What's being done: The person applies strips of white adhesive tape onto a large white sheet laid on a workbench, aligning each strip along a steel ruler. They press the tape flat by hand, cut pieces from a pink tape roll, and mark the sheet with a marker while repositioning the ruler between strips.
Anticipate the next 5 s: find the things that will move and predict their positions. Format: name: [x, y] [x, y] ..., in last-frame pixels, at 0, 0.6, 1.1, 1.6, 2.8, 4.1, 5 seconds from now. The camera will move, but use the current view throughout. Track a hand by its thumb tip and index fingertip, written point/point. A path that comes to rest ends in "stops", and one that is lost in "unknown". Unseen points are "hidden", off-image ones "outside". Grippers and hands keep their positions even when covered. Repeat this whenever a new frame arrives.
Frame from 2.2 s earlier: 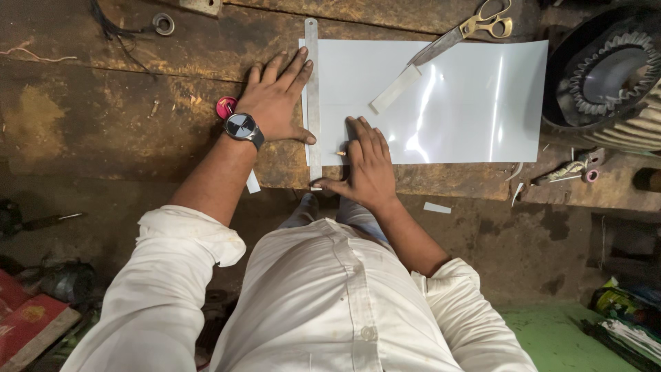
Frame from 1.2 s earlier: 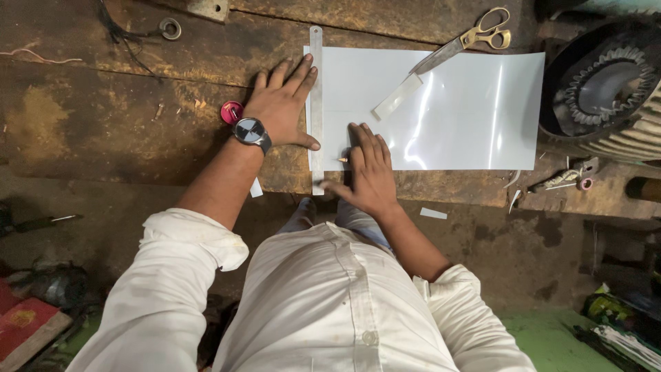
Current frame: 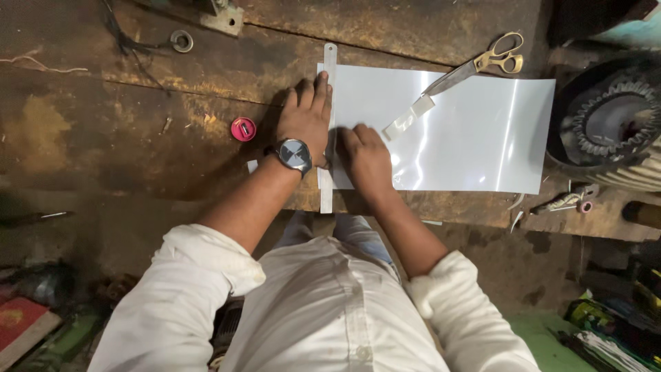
steel ruler: [329, 128] [329, 127] [317, 136] stops
short pencil: hidden hidden [353, 177] [337, 197] [348, 175] [364, 150] [356, 73]
folded white template strip: [409, 117] [409, 117] [354, 177] [339, 197] [336, 197] [343, 98] [344, 99]
left hand: [326, 164]/[330, 81] [325, 160]/[330, 82] [310, 148]/[311, 95] [331, 196]/[336, 174] [332, 199]/[334, 177] [351, 92]/[353, 64] [350, 94]/[356, 61]
right hand: [336, 135]/[335, 119] [343, 189]/[341, 176] [360, 196]/[354, 170] [349, 222]/[344, 205] [354, 187]/[351, 173] [369, 151]/[370, 141] [350, 67]/[350, 54]

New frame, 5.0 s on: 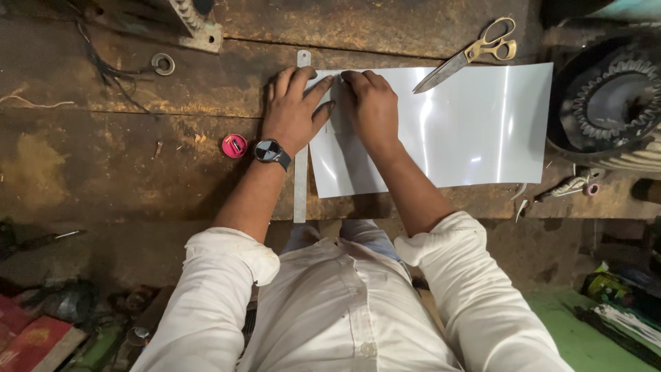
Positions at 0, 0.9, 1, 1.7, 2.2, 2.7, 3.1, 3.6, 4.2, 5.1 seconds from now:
steel ruler: [302, 149] [321, 148] [333, 145] [344, 148] [343, 150] [340, 146] [339, 142] [335, 135] [337, 139] [317, 143]
short pencil: [343, 77] hidden hidden [359, 182] [359, 182] [362, 182] hidden hidden hidden [361, 208]
folded white template strip: [334, 103] [406, 107] [406, 107] [406, 107] [406, 107] [406, 107] [406, 107] [406, 107] [406, 107] [350, 203]
left hand: [340, 97]/[343, 63] [328, 135]/[331, 83] [339, 129]/[339, 76] [335, 152]/[329, 66] [336, 154]/[330, 63] [335, 159]/[330, 64] [331, 157]/[329, 63] [334, 162]/[330, 71] [333, 159]/[329, 67] [343, 200]/[348, 175]
right hand: [337, 72]/[335, 58] [370, 168]/[370, 148] [358, 177]/[367, 161] [332, 199]/[364, 166] [331, 199]/[364, 163] [345, 181]/[363, 156] [339, 148]/[341, 141] [323, 87]/[326, 75] [386, 137]/[385, 125] [363, 209]/[361, 197]

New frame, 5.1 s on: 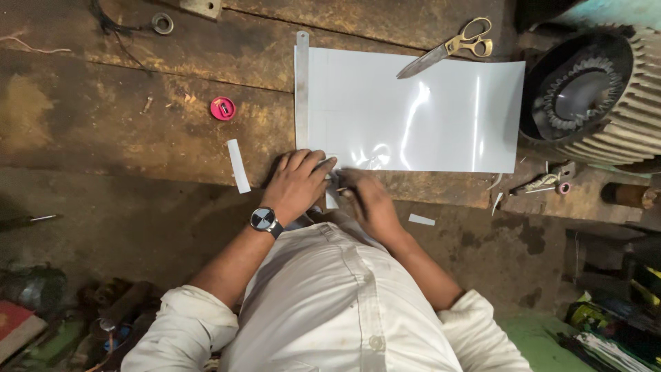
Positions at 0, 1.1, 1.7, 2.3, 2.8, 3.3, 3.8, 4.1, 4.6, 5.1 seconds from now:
steel ruler: [302, 114] [302, 114] [302, 114] [302, 114] [302, 114] [302, 114] [302, 114] [299, 110] [334, 108] [340, 108]
short pencil: [343, 189] [343, 166] [359, 135] [360, 133] [360, 134] [345, 62] [348, 103] [350, 126] [353, 162] [351, 159]
folded white template strip: [332, 183] [332, 182] [334, 157] [335, 81] [334, 83] [335, 82] [334, 85] [396, 94] [402, 99] [402, 99]
left hand: [326, 184]/[333, 160] [326, 187]/[334, 164] [334, 156]/[339, 132] [338, 76]/[347, 52] [335, 79]/[344, 56] [336, 81]/[346, 53] [331, 80]/[343, 57] [304, 119]/[304, 76] [340, 116]/[335, 60] [337, 128]/[334, 57]
right hand: [345, 191]/[343, 178] [348, 178]/[348, 167] [360, 140]/[362, 133] [364, 134]/[366, 128] [363, 135]/[367, 128] [342, 63]/[344, 52] [336, 82]/[340, 71] [370, 131]/[375, 120] [331, 175]/[362, 153] [327, 175]/[360, 151]

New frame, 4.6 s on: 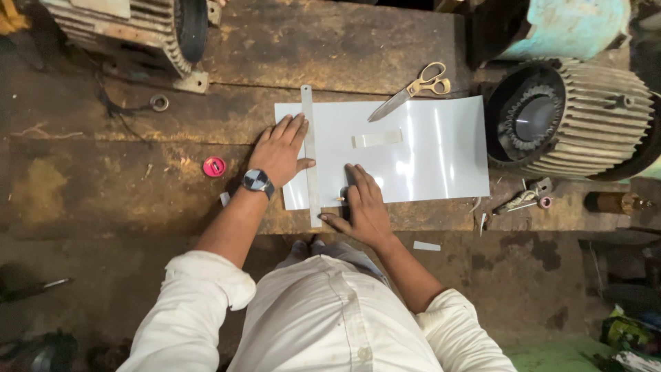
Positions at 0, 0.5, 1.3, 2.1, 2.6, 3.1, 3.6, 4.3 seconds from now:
short pencil: [340, 199] [338, 197] [338, 198] [337, 198] [338, 197] [339, 196] [339, 197] [330, 166]
left hand: [323, 159]/[313, 112] [323, 171]/[312, 109] [317, 178]/[308, 114] [316, 186]/[308, 113] stops
right hand: [321, 214]/[348, 191] [318, 215]/[345, 189] [316, 217]/[344, 190] [316, 216]/[343, 187] [317, 215]/[345, 189] [317, 215]/[346, 190] [317, 215]/[345, 190] [327, 168]/[326, 160]

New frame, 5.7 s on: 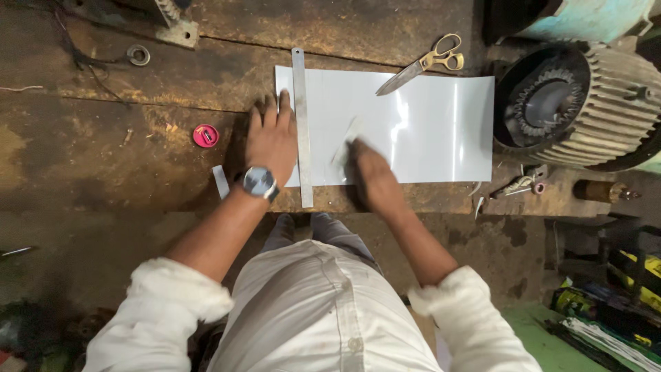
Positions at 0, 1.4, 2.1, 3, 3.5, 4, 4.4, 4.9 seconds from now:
steel ruler: [303, 128] [312, 124] [312, 124] [312, 124] [312, 124] [312, 124] [312, 124] [320, 135]
short pencil: hidden [349, 188] hidden [350, 150] [349, 149] [338, 78] [342, 109] [346, 144]
folded white template strip: [347, 145] [327, 196] [328, 199] [332, 105] [328, 102] [328, 104] [332, 104] [379, 127]
left hand: [291, 133]/[291, 104] [326, 202]/[325, 174] [322, 206]/[324, 176] [333, 101]/[336, 73] [330, 100]/[334, 73] [330, 103]/[334, 74] [331, 101]/[335, 72] [317, 141]/[314, 98]
right hand: [350, 170]/[349, 139] [353, 193]/[353, 185] [341, 194]/[341, 187] [353, 151]/[354, 145] [354, 153]/[354, 145] [336, 81]/[338, 69] [342, 80]/[344, 70] [365, 167]/[358, 147]

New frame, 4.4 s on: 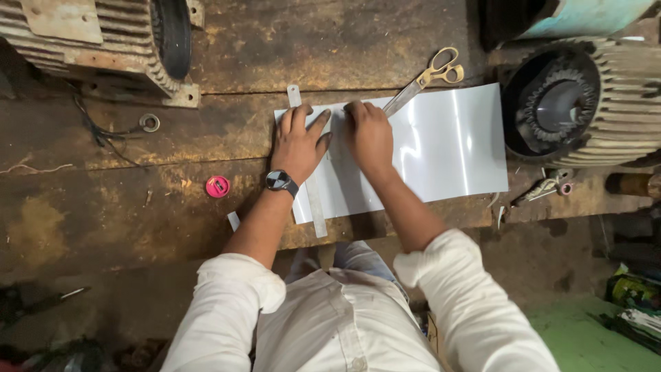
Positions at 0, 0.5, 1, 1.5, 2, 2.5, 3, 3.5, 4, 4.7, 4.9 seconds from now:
steel ruler: [311, 178] [323, 177] [346, 166] [349, 174] [346, 169] stops
short pencil: [345, 138] [354, 170] [362, 199] [377, 187] [392, 175] [363, 196] stops
folded white template strip: [335, 134] [386, 152] stops
left hand: [334, 131]/[334, 103] [326, 169]/[318, 129] [343, 156]/[329, 106] [333, 183]/[324, 109] [332, 183]/[322, 109] [330, 182]/[321, 110] [333, 183]/[323, 111] stops
right hand: [342, 110]/[343, 100] [377, 189]/[367, 170] [342, 213]/[366, 190] [347, 218]/[368, 193] [370, 182]/[393, 157] [346, 207]/[366, 178] [348, 205]/[367, 177] [346, 206]/[362, 181] stops

